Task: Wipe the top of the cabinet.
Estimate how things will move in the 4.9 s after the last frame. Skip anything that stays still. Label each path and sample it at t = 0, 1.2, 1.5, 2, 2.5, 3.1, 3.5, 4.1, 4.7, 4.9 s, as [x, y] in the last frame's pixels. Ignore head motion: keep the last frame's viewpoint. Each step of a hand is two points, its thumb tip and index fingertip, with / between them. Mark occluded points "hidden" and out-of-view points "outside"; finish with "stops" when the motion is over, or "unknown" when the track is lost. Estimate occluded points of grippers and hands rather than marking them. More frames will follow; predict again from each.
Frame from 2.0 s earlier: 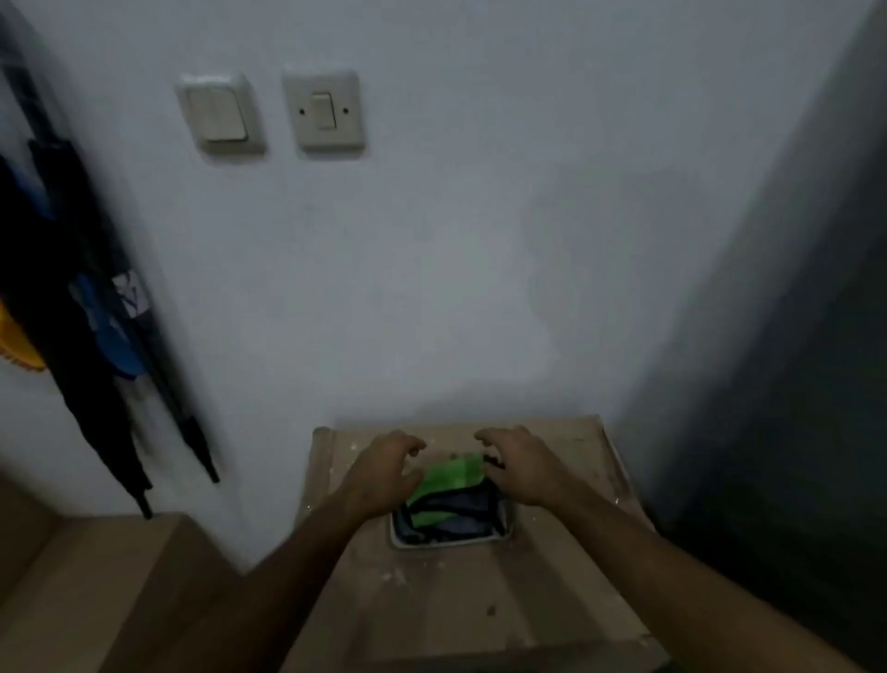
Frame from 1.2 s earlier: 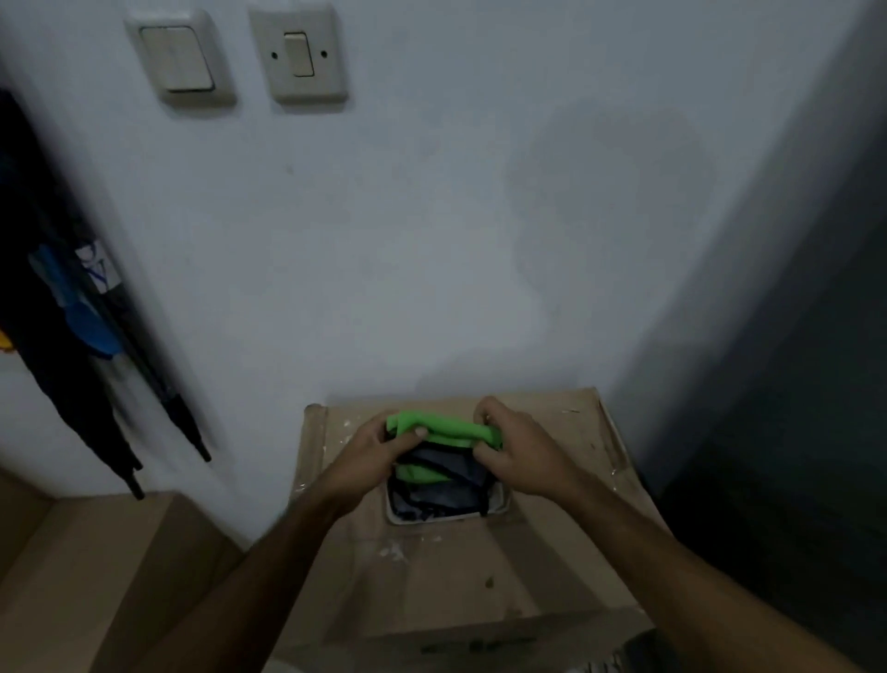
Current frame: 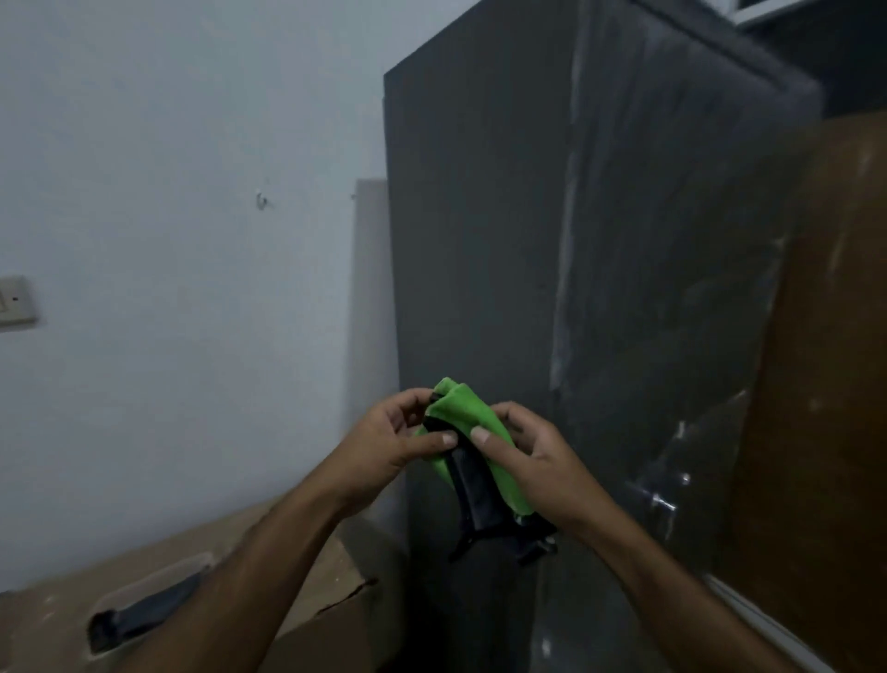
green and black rag: [478, 465] outside outside [613, 8] outside [648, 34] [666, 25] [672, 38] [714, 24] [693, 57]
left hand: [452, 441]/[454, 404] outside outside outside outside outside outside [637, 2]/outside [650, 24]/outside [651, 20]/outside
right hand: [476, 434]/[474, 428] outside outside [599, 30]/outside outside [636, 55]/[625, 27] [653, 35]/[649, 13] [655, 52]/[648, 24] [710, 21]/[711, 16] [683, 68]/[681, 55]

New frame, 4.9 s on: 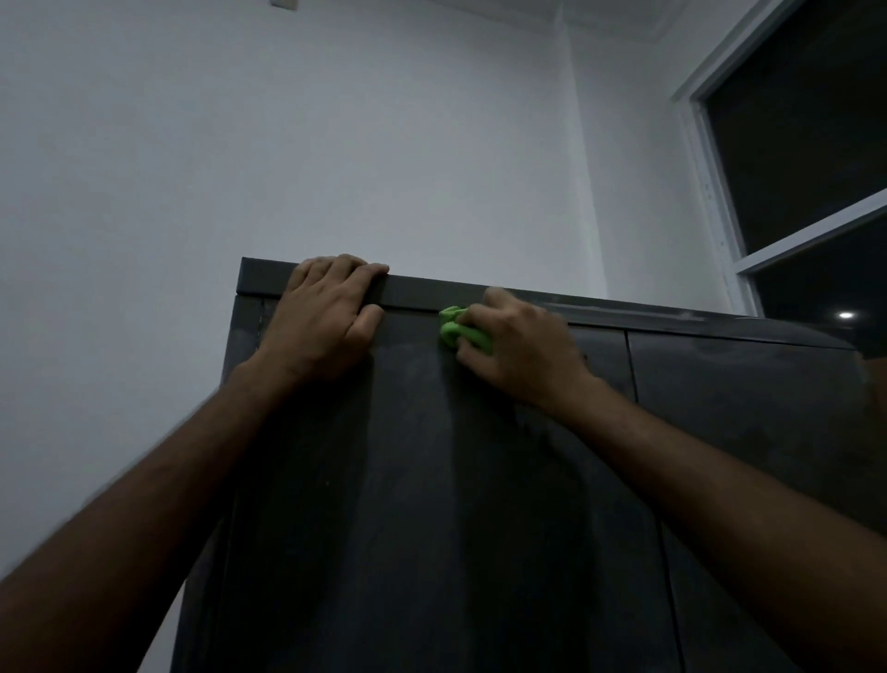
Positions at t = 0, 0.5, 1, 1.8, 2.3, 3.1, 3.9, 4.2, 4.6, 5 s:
green and black rag: [466, 330] [517, 304] [517, 321] [516, 333] [506, 321] [547, 328] [554, 303] [582, 298] [539, 287] [562, 300]
left hand: [372, 306]/[377, 269] [380, 313]/[376, 273] [388, 317]/[379, 273] [460, 323]/[436, 276] [446, 318]/[434, 275] [451, 323]/[435, 281] [461, 329]/[437, 281] [461, 337]/[434, 284] [456, 332]/[440, 275] [469, 323]/[441, 283]
right hand: [456, 342]/[467, 327] [508, 302]/[523, 292] [505, 331]/[521, 320] [510, 346]/[517, 334] [537, 334]/[507, 306] [573, 350]/[549, 321] [529, 309]/[539, 283] [558, 298]/[566, 279] [511, 290]/[518, 272] [535, 307]/[542, 282]

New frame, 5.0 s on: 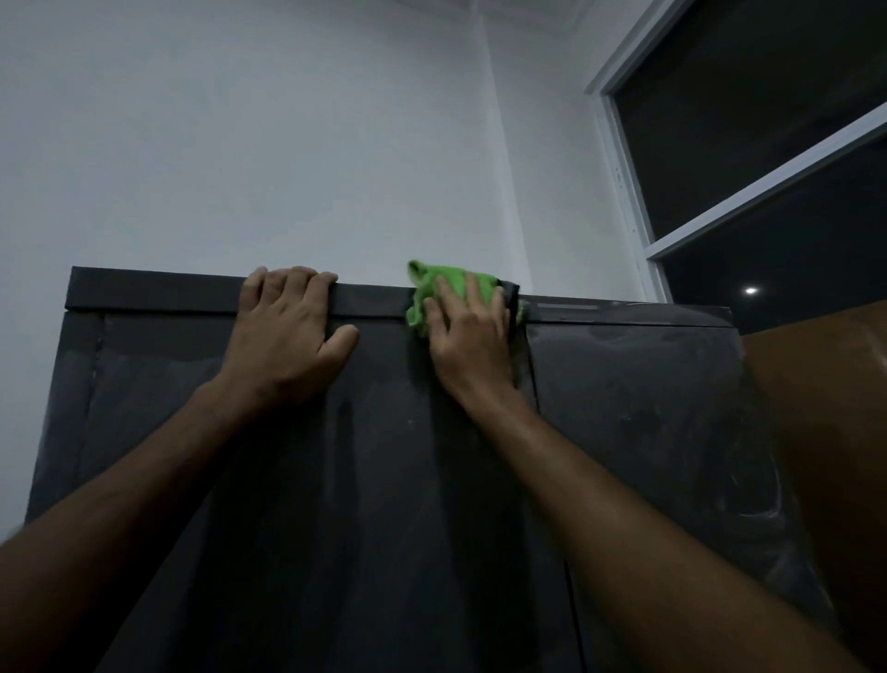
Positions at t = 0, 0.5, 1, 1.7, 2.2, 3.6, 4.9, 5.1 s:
green and black rag: [456, 296] [507, 336] [587, 310] [621, 329] [637, 307] [688, 323] [722, 364] [731, 328]
left hand: [349, 327]/[327, 284] [473, 330]/[453, 281] [476, 326]/[445, 289] [483, 324]/[444, 296] [572, 335]/[540, 292] [627, 332]/[593, 298] stops
right hand: [427, 304]/[437, 277] [499, 355]/[495, 321] [578, 316]/[578, 294] [616, 339]/[612, 318] [629, 309]/[627, 298] [685, 327]/[676, 312] [720, 375]/[710, 352] [730, 330]/[719, 323]

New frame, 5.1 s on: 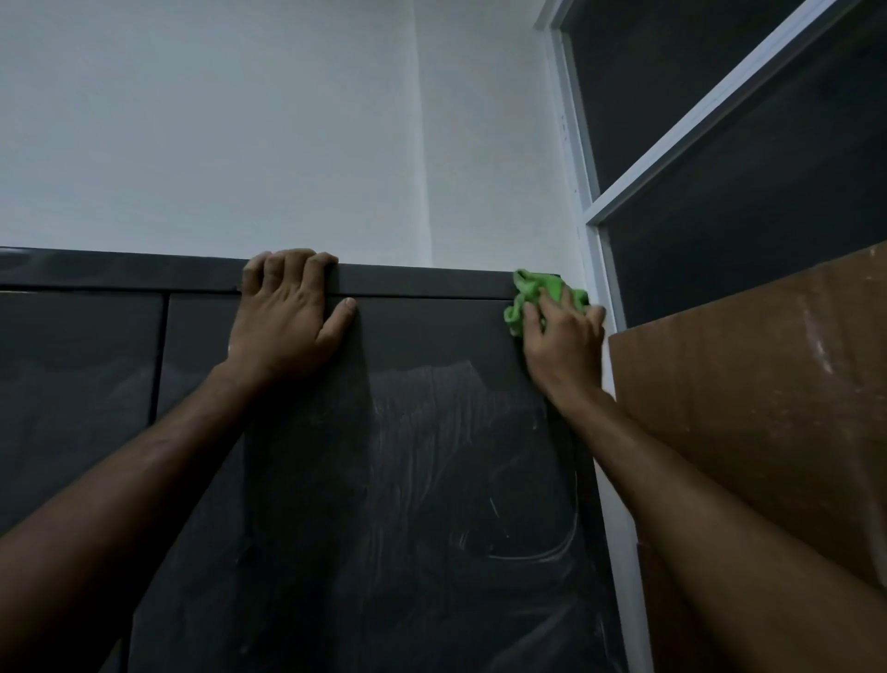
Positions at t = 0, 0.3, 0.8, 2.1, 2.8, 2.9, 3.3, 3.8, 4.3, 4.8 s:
green and black rag: [543, 300] [524, 307] [489, 287] [491, 424] [439, 387] [454, 415] [422, 419] [409, 366] [278, 375] [224, 433]
left hand: [349, 300]/[324, 265] [347, 300]/[324, 264] [349, 302]/[326, 266] [346, 304]/[322, 262] [336, 302]/[324, 261] [324, 295]/[320, 255] [181, 345]/[213, 302] [126, 358]/[165, 309] [117, 362]/[161, 309] [104, 361]/[157, 317]
right hand: [532, 303]/[538, 294] [513, 314]/[521, 295] [470, 294]/[479, 274] [479, 451]/[481, 412] [422, 404]/[432, 370] [445, 438]/[448, 403] [411, 444]/[417, 411] [394, 371]/[408, 352] [254, 392]/[277, 360] [203, 465]/[226, 422]

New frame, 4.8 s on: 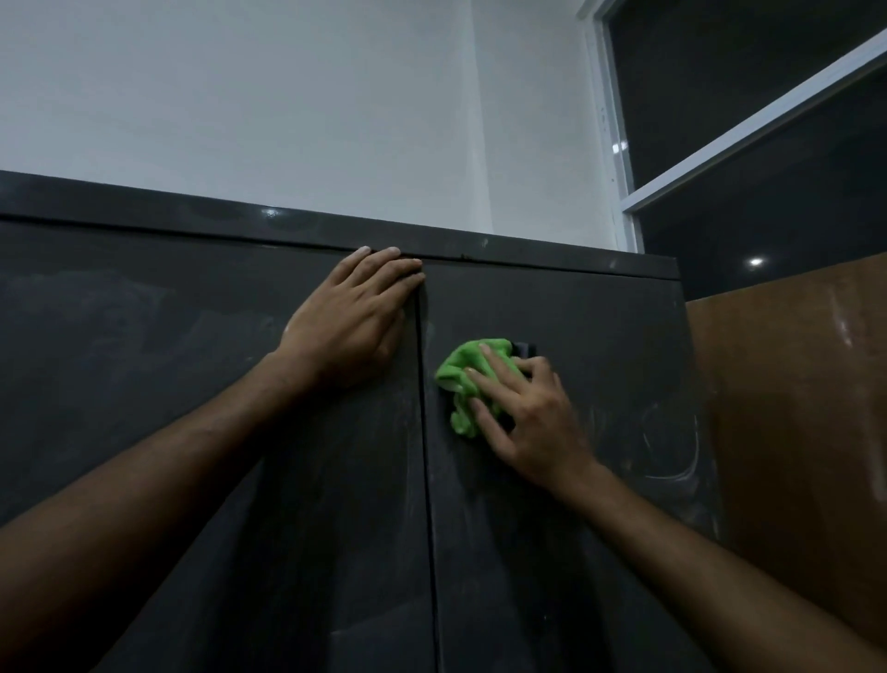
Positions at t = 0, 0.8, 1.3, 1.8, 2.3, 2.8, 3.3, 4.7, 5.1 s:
green and black rag: [480, 379] [415, 370] [415, 343] [369, 312] [235, 357] [216, 383] [199, 321] outside outside
left hand: [401, 317]/[411, 282] [259, 362]/[264, 297] [258, 357]/[262, 291] [188, 362]/[206, 291] [14, 360]/[56, 281] outside/[8, 278] outside outside outside
right hand: [474, 403]/[471, 371] [406, 390]/[409, 359] [406, 359]/[411, 333] [348, 326]/[356, 304] [215, 379]/[230, 343] [202, 399]/[213, 362] [178, 326]/[204, 303] outside outside

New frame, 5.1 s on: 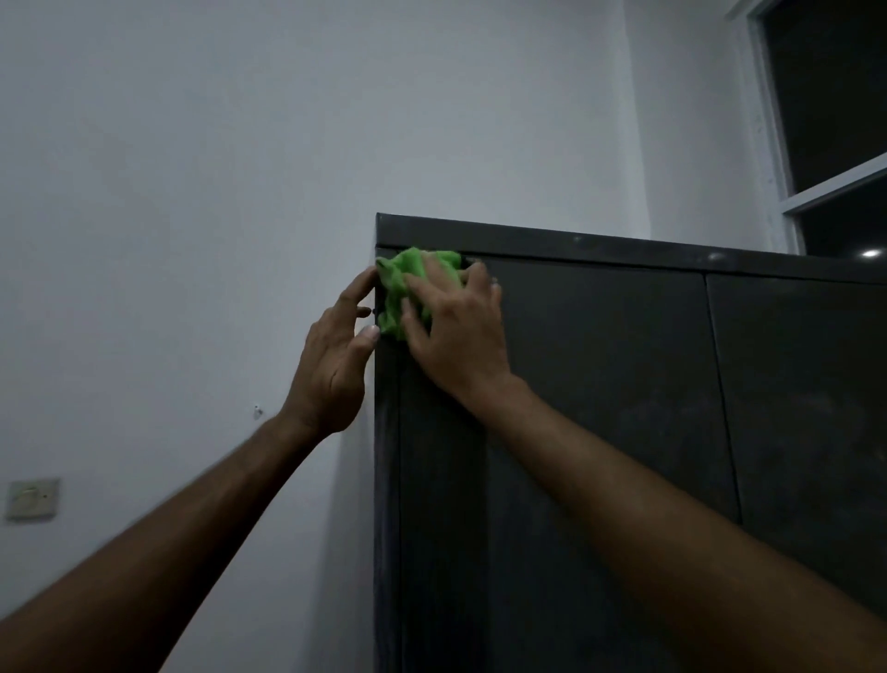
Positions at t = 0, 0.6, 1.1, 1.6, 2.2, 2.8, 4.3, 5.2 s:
green and black rag: [419, 286] [432, 400] [521, 350] [570, 359] [642, 415] [723, 376] [808, 367] [853, 377]
left hand: [374, 321]/[377, 266] [380, 333]/[371, 281] [430, 375]/[425, 324] [498, 401]/[494, 353] [609, 391]/[596, 353] [655, 391]/[637, 343] [649, 402]/[628, 343] [773, 411]/[755, 358]
right hand: [406, 299]/[406, 271] [429, 433]/[420, 405] [514, 366]/[511, 343] [556, 375]/[557, 348] [643, 437]/[631, 411] [712, 395]/[702, 366] [805, 385]/[798, 365] [849, 392]/[835, 370]

